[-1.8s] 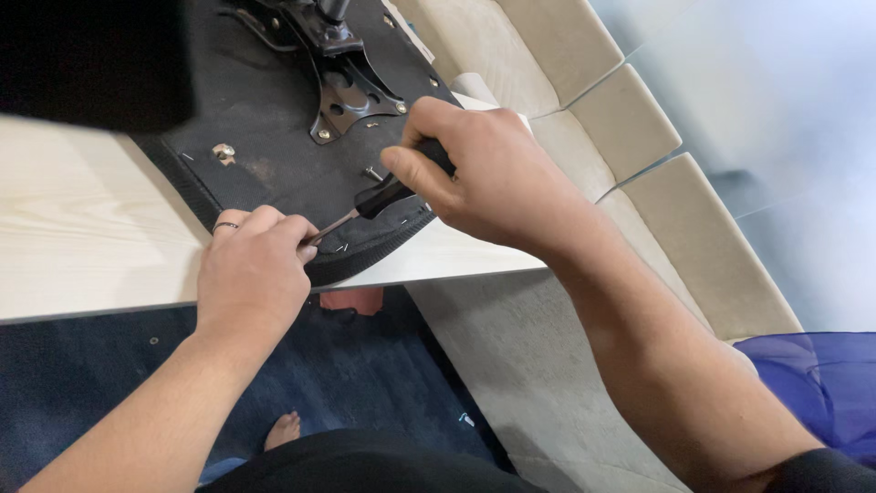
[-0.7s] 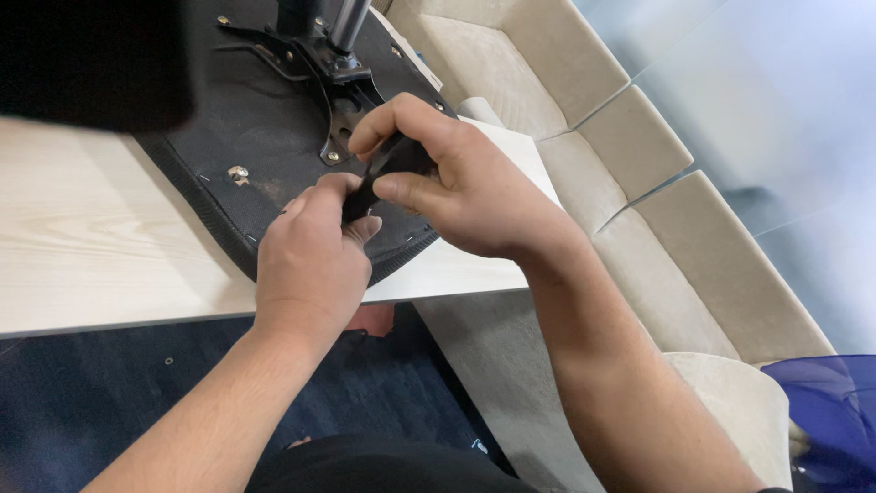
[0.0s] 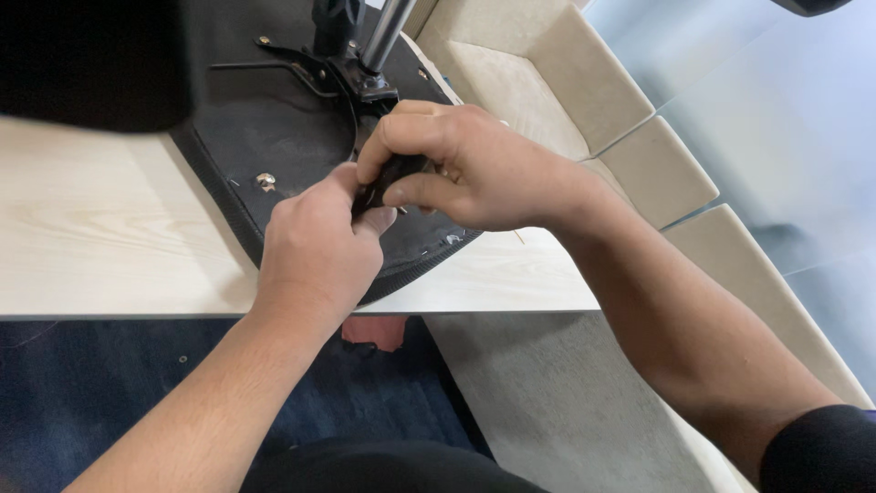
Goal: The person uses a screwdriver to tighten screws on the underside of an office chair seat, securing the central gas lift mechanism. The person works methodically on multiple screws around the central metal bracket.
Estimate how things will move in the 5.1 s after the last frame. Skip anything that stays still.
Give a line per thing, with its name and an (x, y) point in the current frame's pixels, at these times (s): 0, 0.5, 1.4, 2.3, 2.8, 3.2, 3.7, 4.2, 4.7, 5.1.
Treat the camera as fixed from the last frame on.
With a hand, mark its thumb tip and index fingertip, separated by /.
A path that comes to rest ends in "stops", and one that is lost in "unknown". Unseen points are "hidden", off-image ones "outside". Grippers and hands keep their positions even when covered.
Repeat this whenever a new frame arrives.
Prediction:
black-handled screwdriver: (386, 177) (389, 180) (402, 173) (397, 163) (394, 152) (395, 141) (402, 153) (407, 146) (408, 147) (403, 160)
left hand: (387, 211)/(373, 195) (398, 213)/(376, 180) (397, 204)/(388, 183) (395, 186)/(374, 168) (391, 187)/(368, 177) (386, 191)/(371, 157) (410, 205)/(385, 174) (400, 196)/(390, 162) (383, 200)/(381, 179) (391, 201)/(382, 168)
right hand: (386, 203)/(361, 181) (391, 210)/(367, 178) (420, 197)/(394, 157) (405, 183)/(383, 141) (392, 184)/(379, 126) (365, 150)/(384, 120) (382, 167)/(395, 136) (394, 160)/(406, 119) (389, 159)/(410, 119) (404, 187)/(410, 105)

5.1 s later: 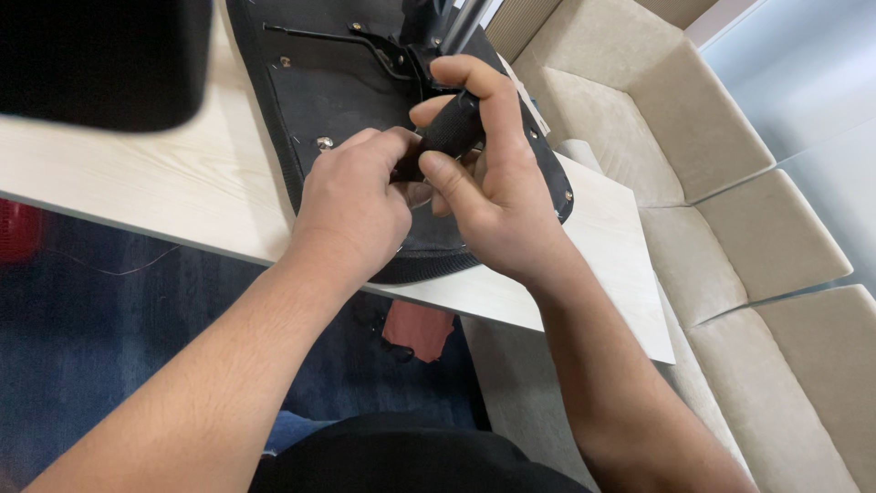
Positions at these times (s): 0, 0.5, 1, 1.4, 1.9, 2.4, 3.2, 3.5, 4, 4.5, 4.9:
black-handled screwdriver: (438, 140) (437, 139) (436, 142) (431, 139) (430, 143) (437, 143) (420, 161) (424, 159) (424, 176) (417, 179) (408, 171)
left hand: (423, 184)/(421, 151) (414, 184)/(418, 163) (408, 190)/(412, 170) (403, 188)/(410, 157) (421, 191)/(401, 142) (408, 197)/(418, 163) (436, 184)/(416, 181) (431, 188)/(419, 179) (358, 213)/(375, 180) (332, 238)/(354, 210) (334, 237)/(355, 210)
right hand: (430, 162)/(448, 77) (422, 167)/(444, 79) (426, 166)/(437, 84) (427, 170)/(427, 83) (437, 157)/(437, 97) (412, 160)/(438, 84) (431, 170)/(414, 140) (428, 177)/(417, 141) (451, 160)/(465, 138) (451, 176)/(437, 130) (443, 166)/(435, 130)

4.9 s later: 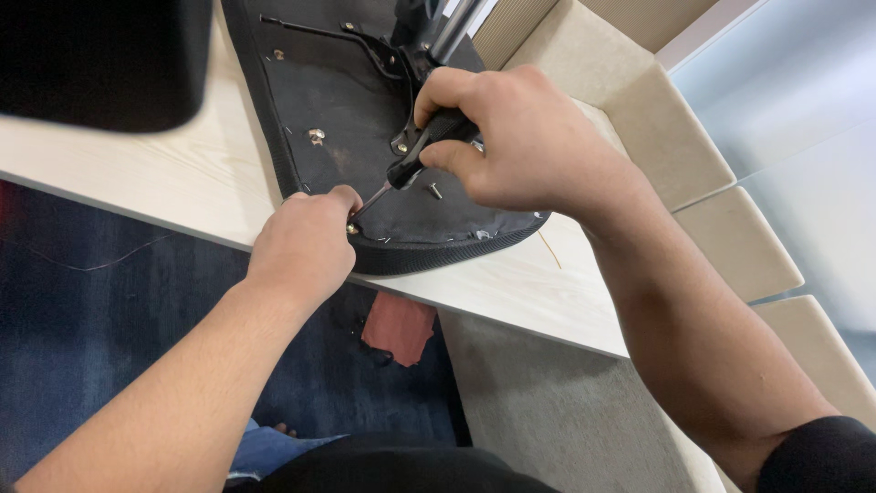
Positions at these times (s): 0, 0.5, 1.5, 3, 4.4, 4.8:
black-handled screwdriver: (409, 164) (423, 156) (426, 152) (429, 111) stops
left hand: (331, 230)/(352, 205) (444, 183)/(409, 150) (428, 165)/(414, 157) (416, 173)/(407, 142) (420, 168)/(404, 151) (414, 167)/(409, 143)
right hand: (443, 159)/(436, 125) (420, 131)/(452, 129) (402, 125)/(437, 107) (397, 120)/(418, 66) (406, 131)/(423, 64) (418, 137)/(420, 66)

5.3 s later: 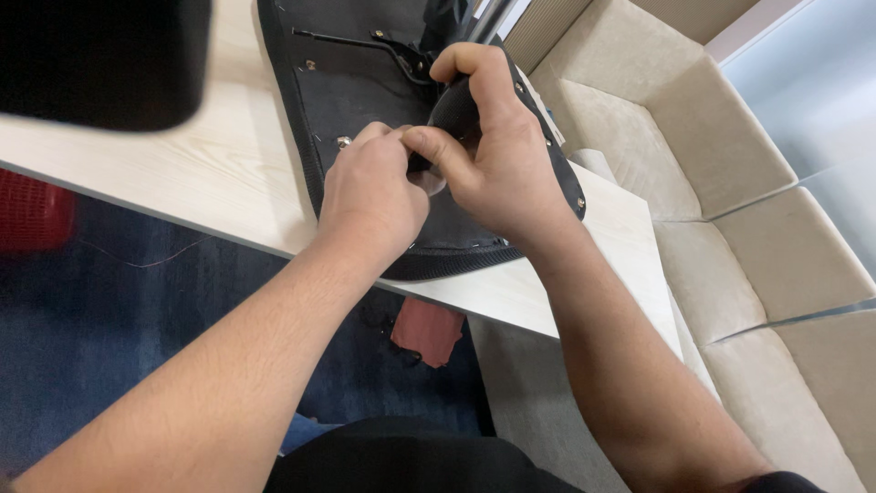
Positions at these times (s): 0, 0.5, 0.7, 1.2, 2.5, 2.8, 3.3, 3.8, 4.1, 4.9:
black-handled screwdriver: (450, 119) (450, 111) (445, 116) (451, 122) (445, 115) (460, 120) (441, 114) (428, 119) (438, 117) (449, 112)
left hand: (433, 176)/(419, 157) (424, 177)/(426, 139) (422, 178)/(425, 148) (428, 189)/(422, 166) (431, 166)/(414, 160) (420, 175)/(416, 150) (426, 180)/(413, 162) (433, 178)/(413, 164) (428, 177)/(416, 150) (410, 198)/(406, 162)
right hand: (406, 132)/(440, 63) (424, 119)/(448, 74) (418, 128)/(436, 75) (419, 118)/(455, 68) (421, 126)/(456, 59) (420, 117)/(477, 67) (402, 131)/(461, 60) (425, 150)/(440, 40) (417, 133)/(432, 66) (399, 114)/(457, 54)

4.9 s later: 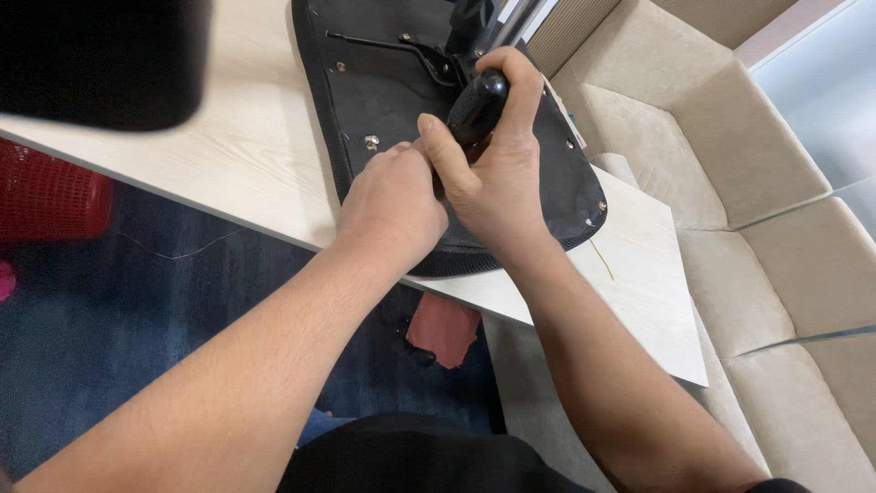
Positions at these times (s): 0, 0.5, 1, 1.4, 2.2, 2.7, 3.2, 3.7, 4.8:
black-handled screwdriver: (471, 119) (457, 112) (450, 116) (458, 113) (454, 113) (461, 114) (463, 116) (460, 116) (459, 108)
left hand: (429, 203)/(426, 167) (445, 179)/(428, 142) (436, 175)/(425, 159) (432, 182)/(423, 150) (446, 177)/(427, 153) (434, 190)/(427, 150) (436, 182)/(429, 156) (446, 173)/(431, 155) (442, 183)/(432, 137)
right hand: (423, 120)/(483, 62) (422, 128)/(458, 61) (444, 146)/(458, 48) (428, 128)/(460, 48) (427, 139)/(446, 55) (432, 129)/(464, 51) (442, 132)/(474, 66) (443, 138)/(457, 54) (433, 127)/(461, 57)

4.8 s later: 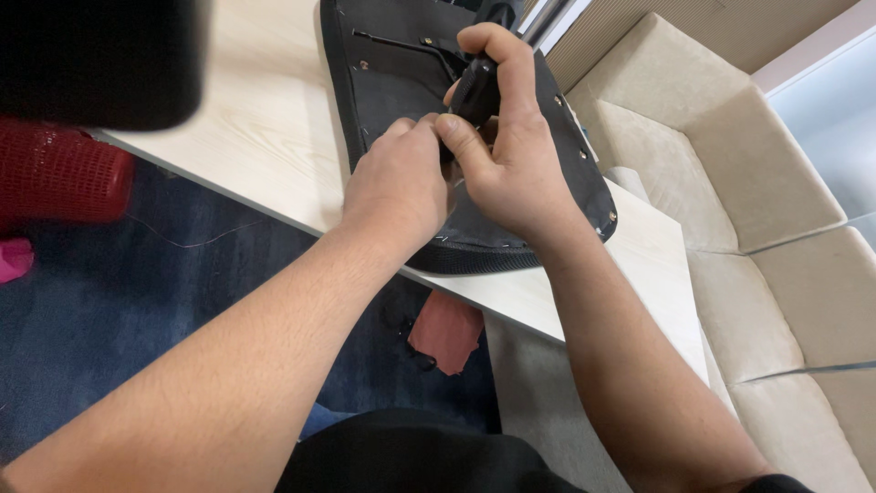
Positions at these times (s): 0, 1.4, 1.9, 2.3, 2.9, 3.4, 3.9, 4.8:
right hand: (443, 119)/(474, 49) (439, 118)/(463, 46) (438, 124)/(457, 57) (440, 125)/(457, 60) (431, 128)/(461, 68) (453, 127)/(469, 59) (452, 120)/(474, 56) (462, 139)/(469, 53)

